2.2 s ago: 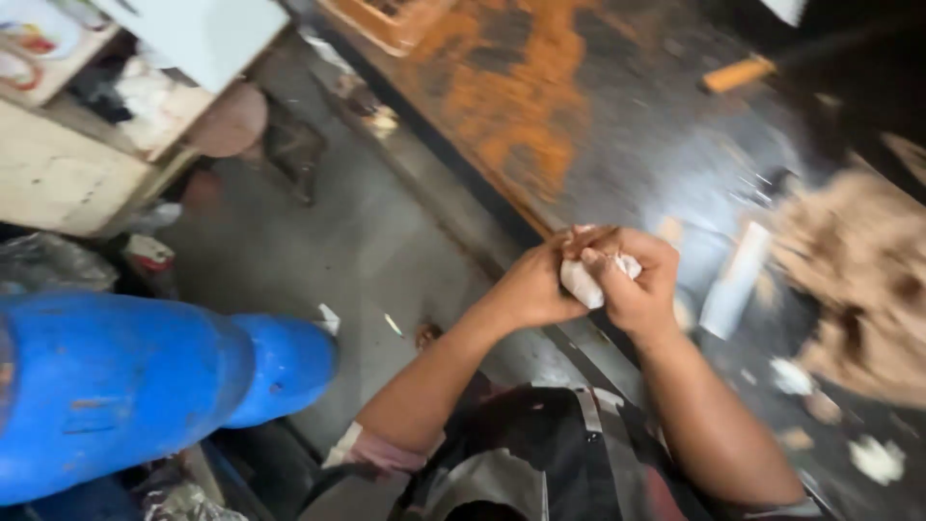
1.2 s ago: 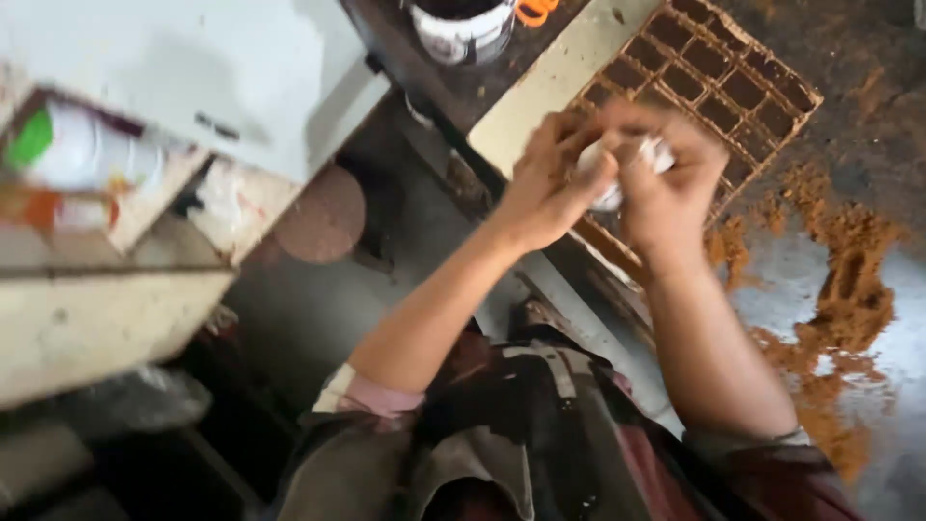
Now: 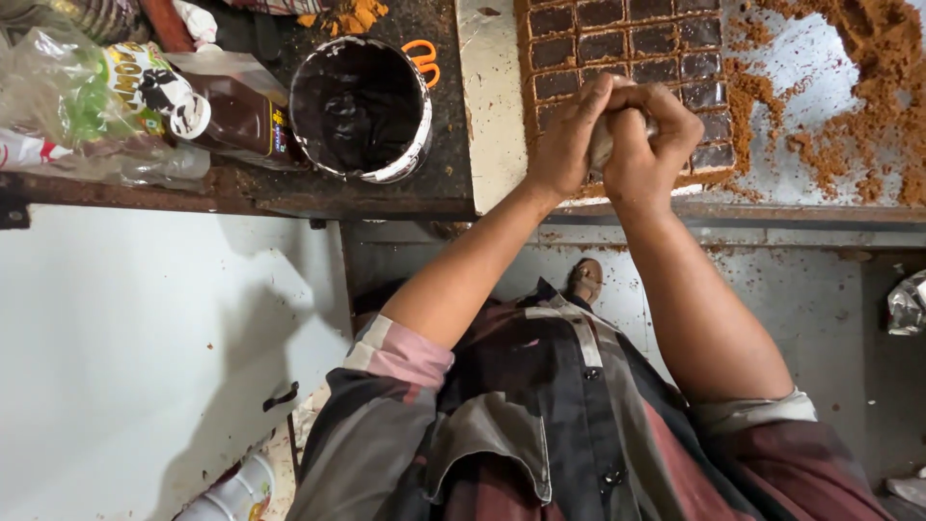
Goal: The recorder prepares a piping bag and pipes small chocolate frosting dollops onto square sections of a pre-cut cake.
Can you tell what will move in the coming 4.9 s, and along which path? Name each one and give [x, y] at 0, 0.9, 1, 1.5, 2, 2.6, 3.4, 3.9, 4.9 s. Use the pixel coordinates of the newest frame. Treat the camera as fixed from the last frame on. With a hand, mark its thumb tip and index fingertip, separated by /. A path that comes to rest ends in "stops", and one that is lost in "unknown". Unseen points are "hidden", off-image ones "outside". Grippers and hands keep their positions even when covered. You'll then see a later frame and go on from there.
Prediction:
white piping bag of chocolate frosting: [612, 137] [635, 136] [637, 137] [647, 151] [613, 165] [610, 171] [597, 160] [601, 146] [600, 127]
left hand: [598, 84]/[642, 91] [522, 174]/[550, 149] [520, 180]/[549, 147] [540, 204]/[565, 134] [594, 110]/[640, 116] [599, 120]/[639, 127] [581, 113]/[615, 114] [590, 99]/[633, 101] [593, 77]/[626, 77]
right hand: [634, 111]/[613, 103] [666, 110]/[653, 85] [668, 108]/[653, 84] [689, 116]/[679, 98] [629, 140]/[609, 124] [628, 145]/[610, 134] [612, 132]/[596, 128] [619, 116]/[602, 110] [624, 94]/[608, 96]

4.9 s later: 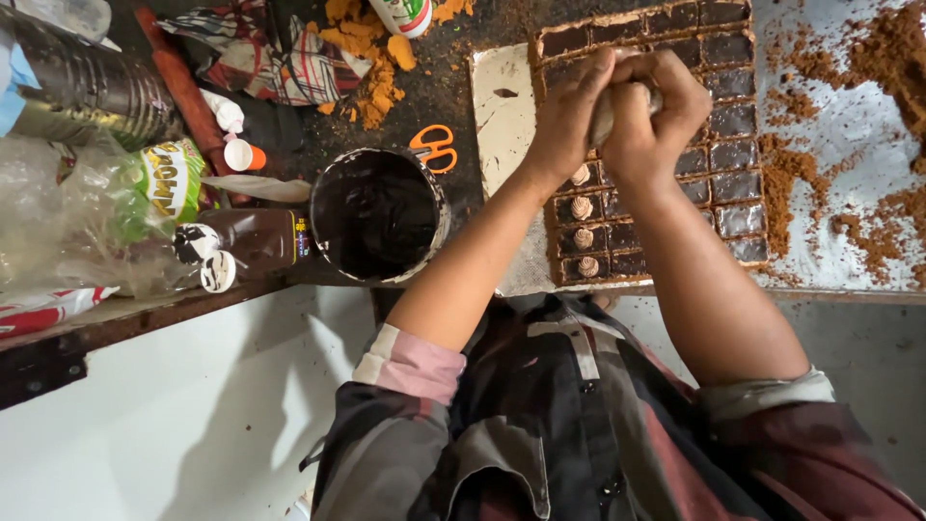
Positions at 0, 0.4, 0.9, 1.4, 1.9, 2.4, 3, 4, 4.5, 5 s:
white piping bag of chocolate frosting: [611, 111] [608, 108] [607, 80] [608, 83] [605, 61] [620, 48] [622, 30] [716, 246] [705, 242] [699, 243]
left hand: [602, 58]/[642, 57] [600, 58]/[640, 52] [601, 27]/[640, 26] [594, 29]/[630, 28] [597, 8]/[636, 2] outside/[633, 33] outside/[621, 38] [690, 186]/[722, 148] [695, 184]/[733, 201] [693, 186]/[724, 189]
right hand: [636, 77]/[618, 79] [637, 76]/[618, 79] [638, 45]/[620, 49] [630, 44]/[615, 54] [631, 19]/[616, 24] [646, 8]/[626, 13] outside [714, 214]/[705, 209] [713, 200]/[700, 192] [707, 197]/[693, 212]

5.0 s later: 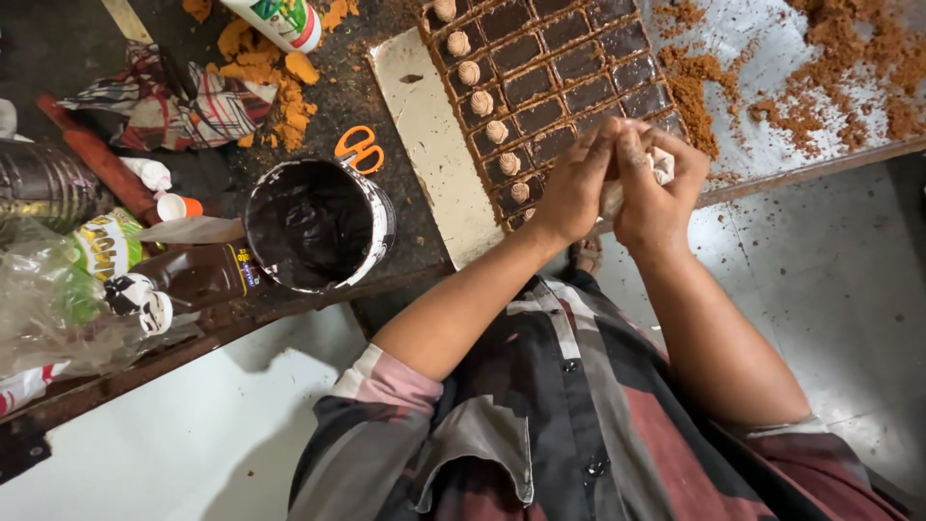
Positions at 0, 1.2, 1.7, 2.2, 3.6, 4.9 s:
white piping bag of chocolate frosting: [629, 181] [609, 142] [604, 135] [603, 115] [614, 90] [575, 7]
left hand: [606, 124]/[645, 124] [579, 91]/[625, 87] [575, 85]/[619, 80] [574, 70]/[617, 61] [579, 41]/[621, 33] outside
right hand: [627, 134]/[619, 152] [613, 97]/[607, 97] [610, 99]/[629, 90] [607, 76]/[631, 66] [619, 43]/[646, 36] outside

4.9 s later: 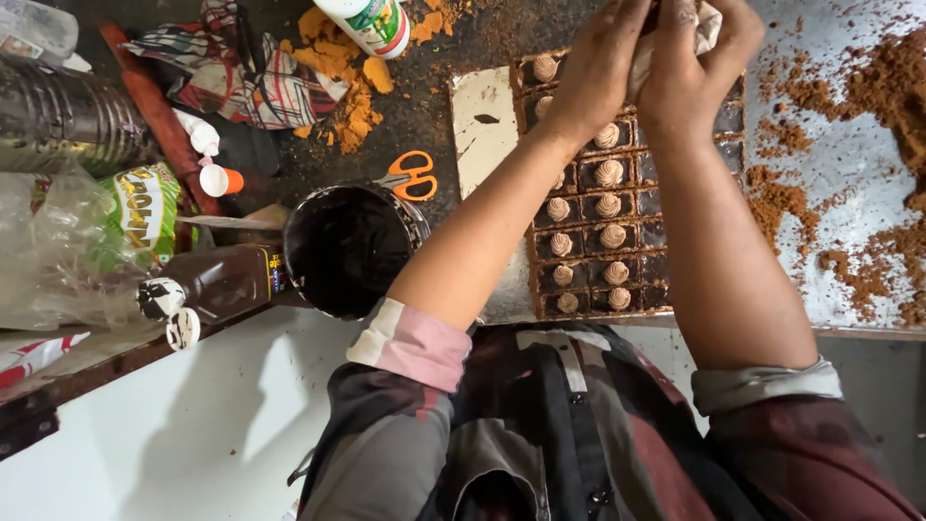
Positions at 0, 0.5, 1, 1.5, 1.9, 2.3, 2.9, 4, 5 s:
white piping bag of chocolate frosting: [663, 46] [662, 40] [668, 14] [671, 20] [694, 235] [721, 289] [704, 280] [769, 289] [753, 272]
left hand: outside/[670, 1] outside outside outside/[649, 3] [685, 280]/[700, 180] [703, 332]/[736, 266] [711, 241]/[720, 249] [787, 247]/[795, 246] [761, 233]/[770, 236]
right hand: [679, 6]/outside outside outside outside [742, 214]/[710, 204] [734, 259]/[715, 264] [724, 238]/[693, 265] [806, 254]/[763, 280] [781, 234]/[738, 262]

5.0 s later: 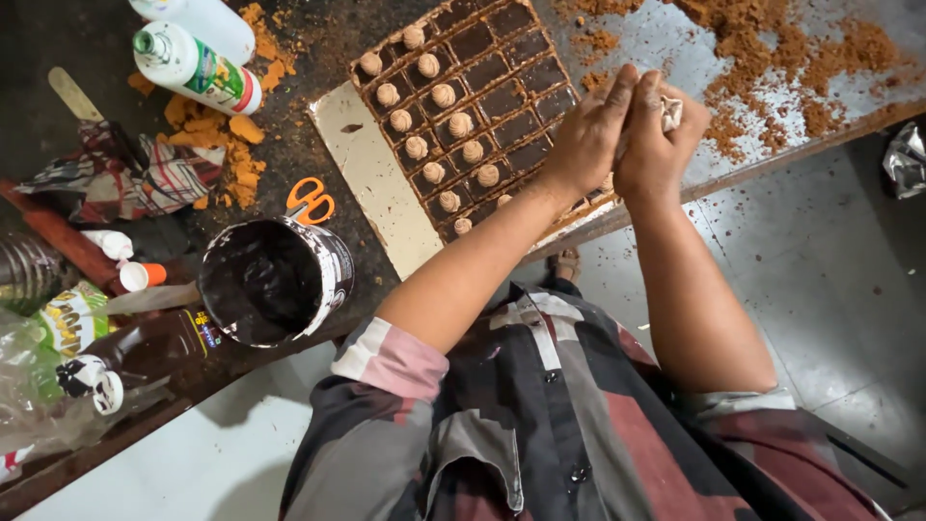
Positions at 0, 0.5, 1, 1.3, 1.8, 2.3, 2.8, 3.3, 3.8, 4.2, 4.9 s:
white piping bag of chocolate frosting: [647, 123] [651, 120] [592, 138] [594, 140] [589, 123] [582, 119] [617, 100] [624, 104] [652, 103] [655, 53] [683, 71]
left hand: [626, 79]/[656, 87] [623, 79]/[655, 79] [580, 185]/[575, 114] [582, 187]/[578, 114] [580, 169]/[572, 96] [574, 166]/[568, 98] [600, 145]/[599, 81] [605, 152]/[609, 82] [626, 130]/[633, 94] [658, 98]/[643, 54] [661, 119]/[648, 103]
right hand: [650, 75]/[632, 120] [655, 66]/[639, 111] [605, 78]/[589, 124] [608, 78]/[594, 126] [599, 61]/[588, 108] [594, 57]/[589, 106] [632, 37]/[624, 73] [638, 39]/[634, 75] outside/[690, 84] outside/[657, 9] [693, 6]/[691, 29]

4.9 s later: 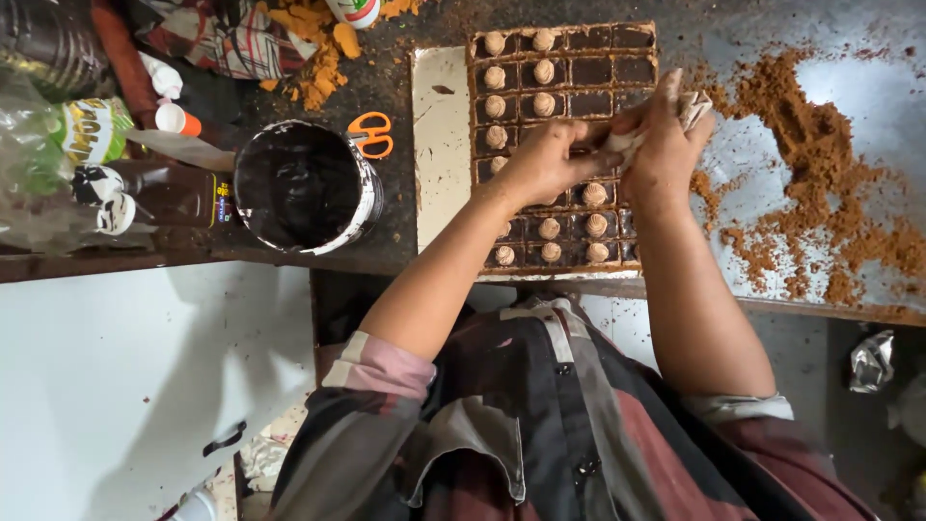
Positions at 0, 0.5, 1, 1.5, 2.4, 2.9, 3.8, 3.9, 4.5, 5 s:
white piping bag of chocolate frosting: [651, 130] [658, 133] [691, 136] [690, 137] [692, 115] [661, 115] [668, 87] [664, 84] [673, 82] [702, 90]
left hand: [618, 165]/[614, 148] [625, 169]/[631, 140] [650, 165]/[655, 140] [656, 169]/[659, 141] [654, 152]/[654, 127] [622, 156]/[625, 121] [628, 134]/[630, 106] [623, 127]/[627, 101] [630, 130]/[630, 113] [643, 146]/[645, 139]
right hand: [676, 75]/[670, 97] [685, 77]/[671, 103] [716, 78]/[702, 101] [725, 80]/[723, 101] [728, 63]/[719, 82] [688, 58]/[689, 79] [691, 28]/[675, 58] [689, 29]/[684, 50] [692, 27]/[700, 43] [736, 29]/[737, 49]

